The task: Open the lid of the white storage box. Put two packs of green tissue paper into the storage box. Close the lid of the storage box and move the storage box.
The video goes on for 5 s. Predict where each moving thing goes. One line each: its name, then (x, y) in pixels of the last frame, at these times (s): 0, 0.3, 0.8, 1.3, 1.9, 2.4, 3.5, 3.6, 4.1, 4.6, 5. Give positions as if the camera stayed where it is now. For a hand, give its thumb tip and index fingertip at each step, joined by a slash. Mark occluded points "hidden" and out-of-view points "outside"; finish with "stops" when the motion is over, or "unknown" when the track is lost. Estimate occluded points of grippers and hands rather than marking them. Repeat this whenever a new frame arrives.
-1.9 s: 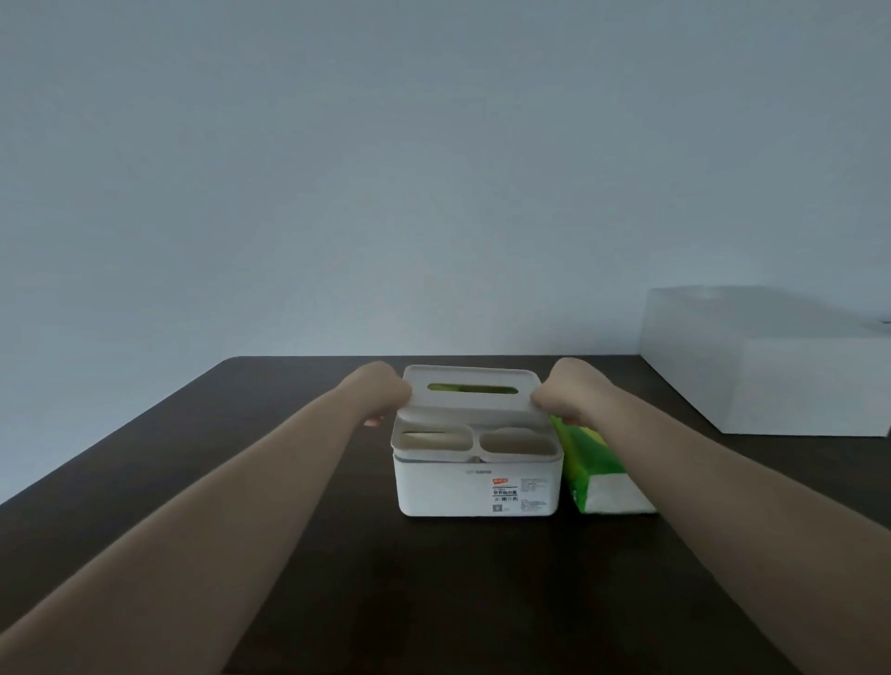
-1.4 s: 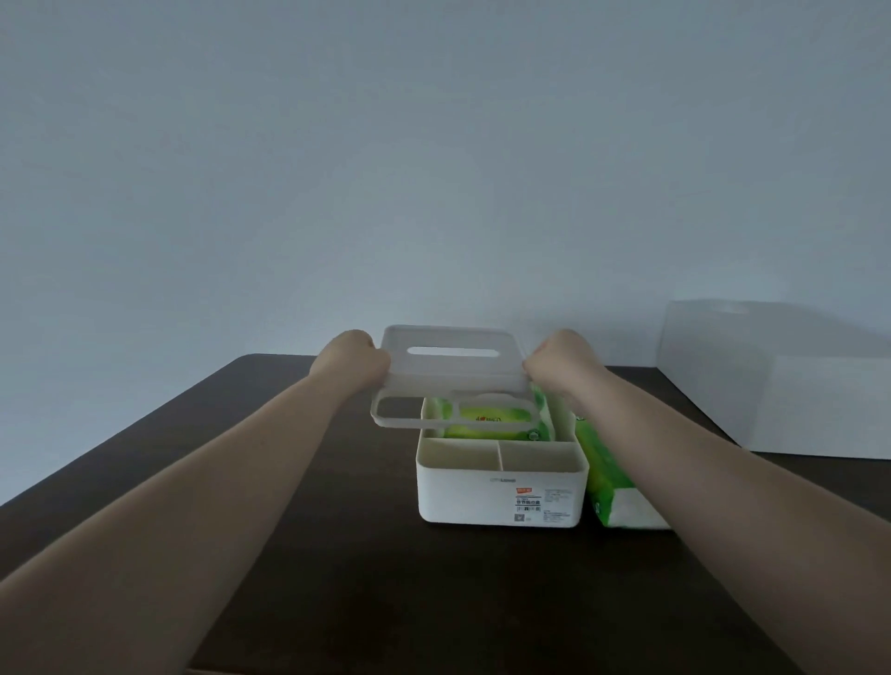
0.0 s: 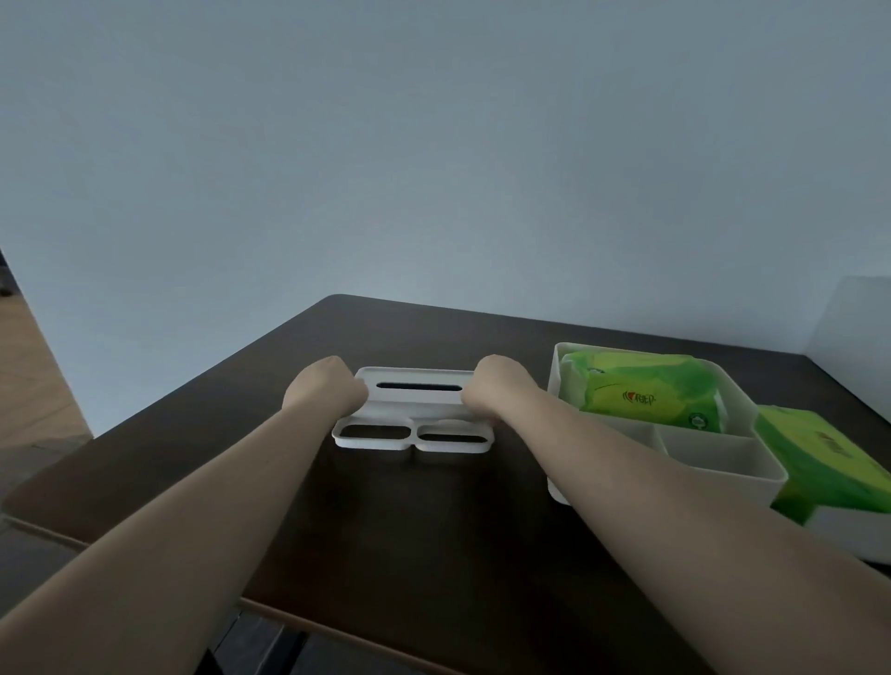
white slotted box lid: (415, 409) (449, 420) (449, 420) (449, 420) (449, 420) (449, 420) (449, 420) (449, 420) (418, 407) (427, 374) (525, 316)
slim green tissue pack: (642, 391) (642, 391) (642, 391) (660, 395) (676, 292) (593, 322) (547, 365) stops
thick green tissue pack: (827, 473) (827, 473) (827, 473) (835, 492) (834, 424) (746, 329) (679, 391) stops
left hand: (343, 385)/(339, 395) (386, 361)/(381, 370) (581, 336)/(536, 359) (599, 374)/(550, 371) (588, 254)/(581, 273) (536, 303)/(533, 324) (459, 338)/(449, 348) (436, 338)/(426, 349) (371, 375)/(357, 372) (367, 349)/(372, 364) (450, 293)/(457, 305)
right hand: (489, 401)/(486, 411) (518, 355)/(518, 371) (730, 368)/(732, 357) (743, 445)/(786, 416) (787, 413)/(806, 359) (710, 363)/(691, 264) (626, 342)/(612, 322) (610, 323)/(599, 314) (480, 394)/(478, 387) (480, 366)/(479, 356) (615, 290)/(627, 295)

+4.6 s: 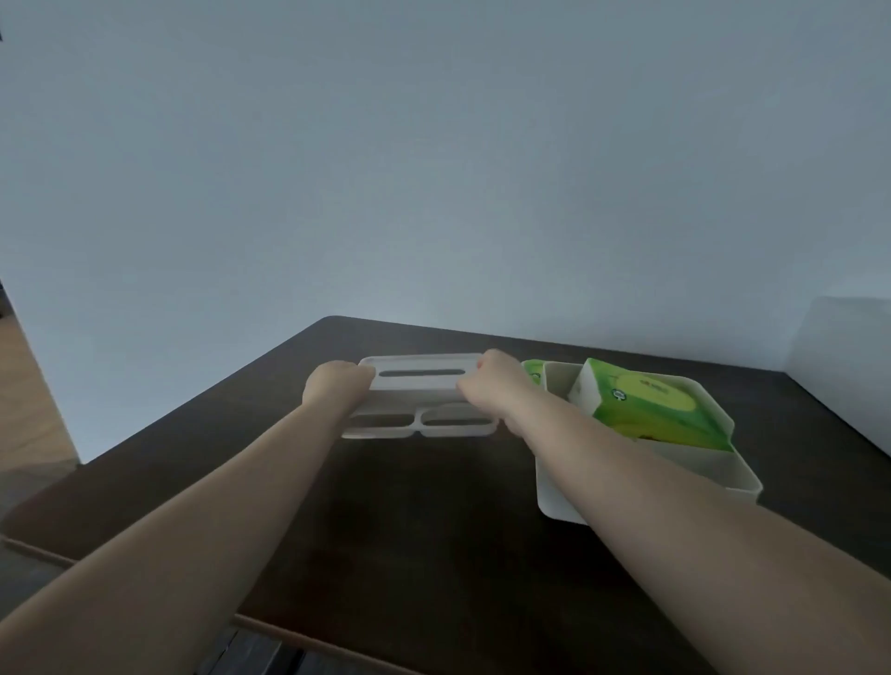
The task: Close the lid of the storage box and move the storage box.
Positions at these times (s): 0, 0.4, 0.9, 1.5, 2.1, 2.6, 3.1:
white slotted box lid: (420, 394) (514, 338) (634, 378) (624, 411) (615, 416) stops
white storage box: (651, 457) (651, 457) (651, 457) (651, 457) (651, 457) (651, 457) (651, 483)
left hand: (363, 369)/(368, 384) (443, 316)/(450, 327) (565, 351)/(573, 359) (555, 397)/(578, 394) (551, 389)/(550, 366) (541, 371)/(541, 349) (541, 378)/(555, 375)
right hand: (471, 386)/(471, 376) (597, 312)/(608, 318) (725, 366)/(722, 377) (725, 408)/(712, 410) (734, 418)/(713, 424) (712, 395)/(691, 399) (714, 401)/(693, 409)

